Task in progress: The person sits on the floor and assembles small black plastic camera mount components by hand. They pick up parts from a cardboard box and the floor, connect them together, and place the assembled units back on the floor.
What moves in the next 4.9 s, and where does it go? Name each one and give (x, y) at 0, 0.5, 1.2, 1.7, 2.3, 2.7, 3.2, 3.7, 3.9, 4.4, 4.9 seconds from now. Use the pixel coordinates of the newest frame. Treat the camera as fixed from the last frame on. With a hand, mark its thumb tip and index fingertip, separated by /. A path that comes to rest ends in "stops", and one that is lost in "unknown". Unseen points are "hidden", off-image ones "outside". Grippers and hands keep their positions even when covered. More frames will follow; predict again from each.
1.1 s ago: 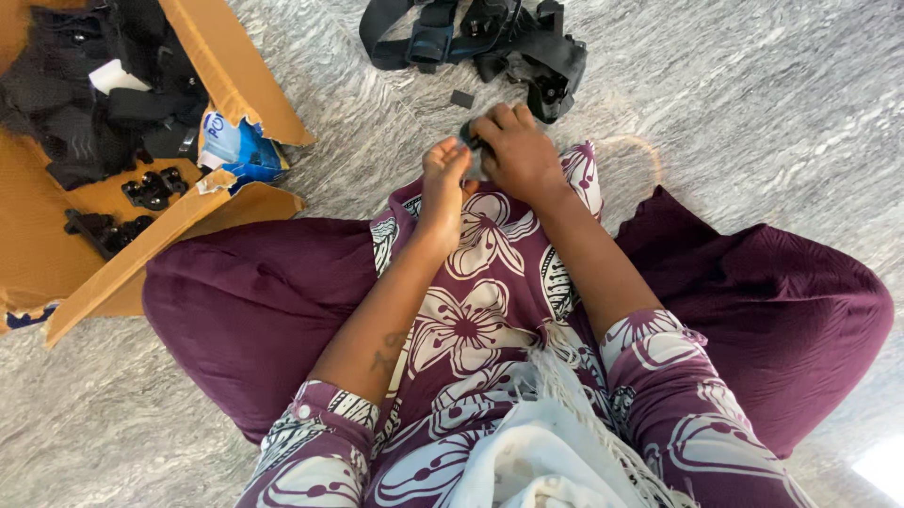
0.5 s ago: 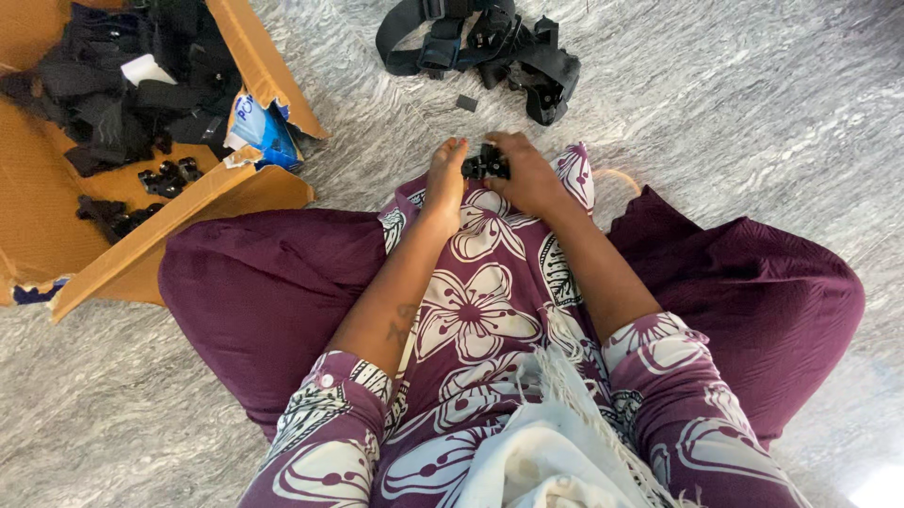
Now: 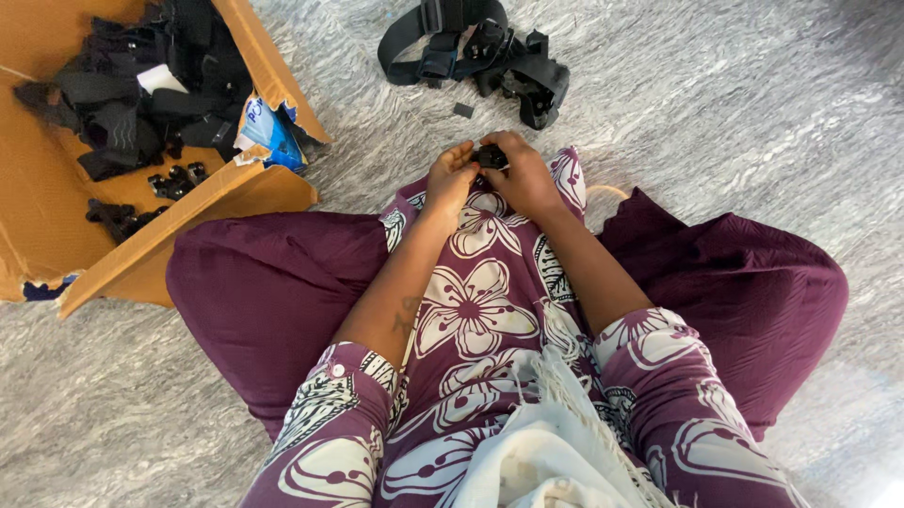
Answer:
black plastic hinge mount piece: (479, 157) (491, 148) (513, 133) (509, 134) (522, 147) (529, 149) (537, 151) (531, 147) (524, 142) (535, 142) (539, 168)
black plastic hinge mount piece: (494, 157) (522, 171) (539, 158) (557, 147) (551, 153) (551, 151) (553, 152) (548, 149) (549, 145) (560, 149) (570, 170)
left hand: (474, 165)/(470, 143) (481, 144)/(488, 132) (507, 144)/(509, 122) (502, 145)/(503, 110) (515, 158)/(517, 128) (520, 162)/(524, 132) (531, 166)/(534, 134) (526, 161)/(528, 131) (521, 156)/(518, 128) (525, 167)/(516, 118) (534, 181)/(538, 149)
right hand: (486, 172)/(486, 140) (514, 193)/(515, 155) (544, 170)/(553, 147) (556, 165)/(574, 132) (556, 157)/(557, 135) (555, 170)/(554, 133) (555, 179)/(557, 135) (545, 178)/(553, 135) (543, 171)/(557, 133) (553, 172)/(580, 140) (572, 184)/(574, 148)

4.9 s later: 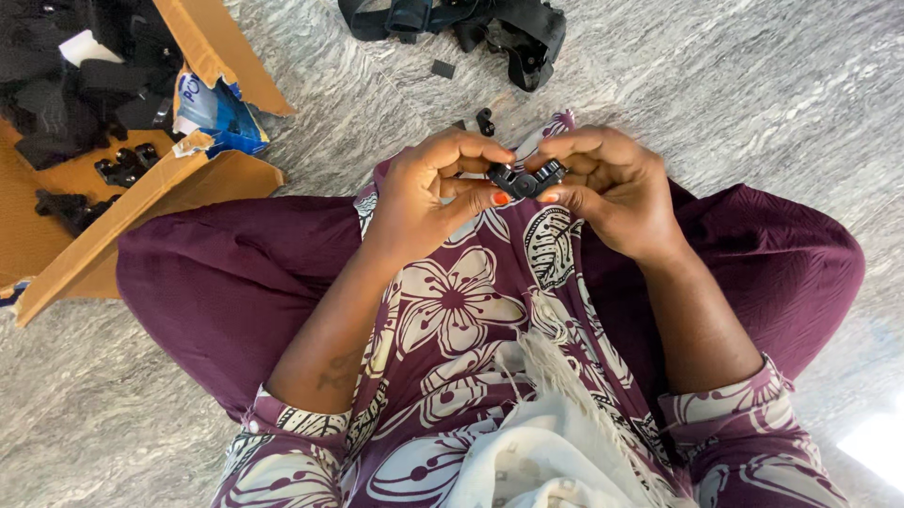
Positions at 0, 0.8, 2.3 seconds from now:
black plastic hinge mount piece: (506, 178) (504, 150) (507, 167)
left hand: (501, 193)/(504, 156) (508, 182)/(505, 111) (501, 192)/(509, 137)
right hand: (547, 192)/(547, 151) (524, 180)/(540, 151) (535, 183)/(547, 141)

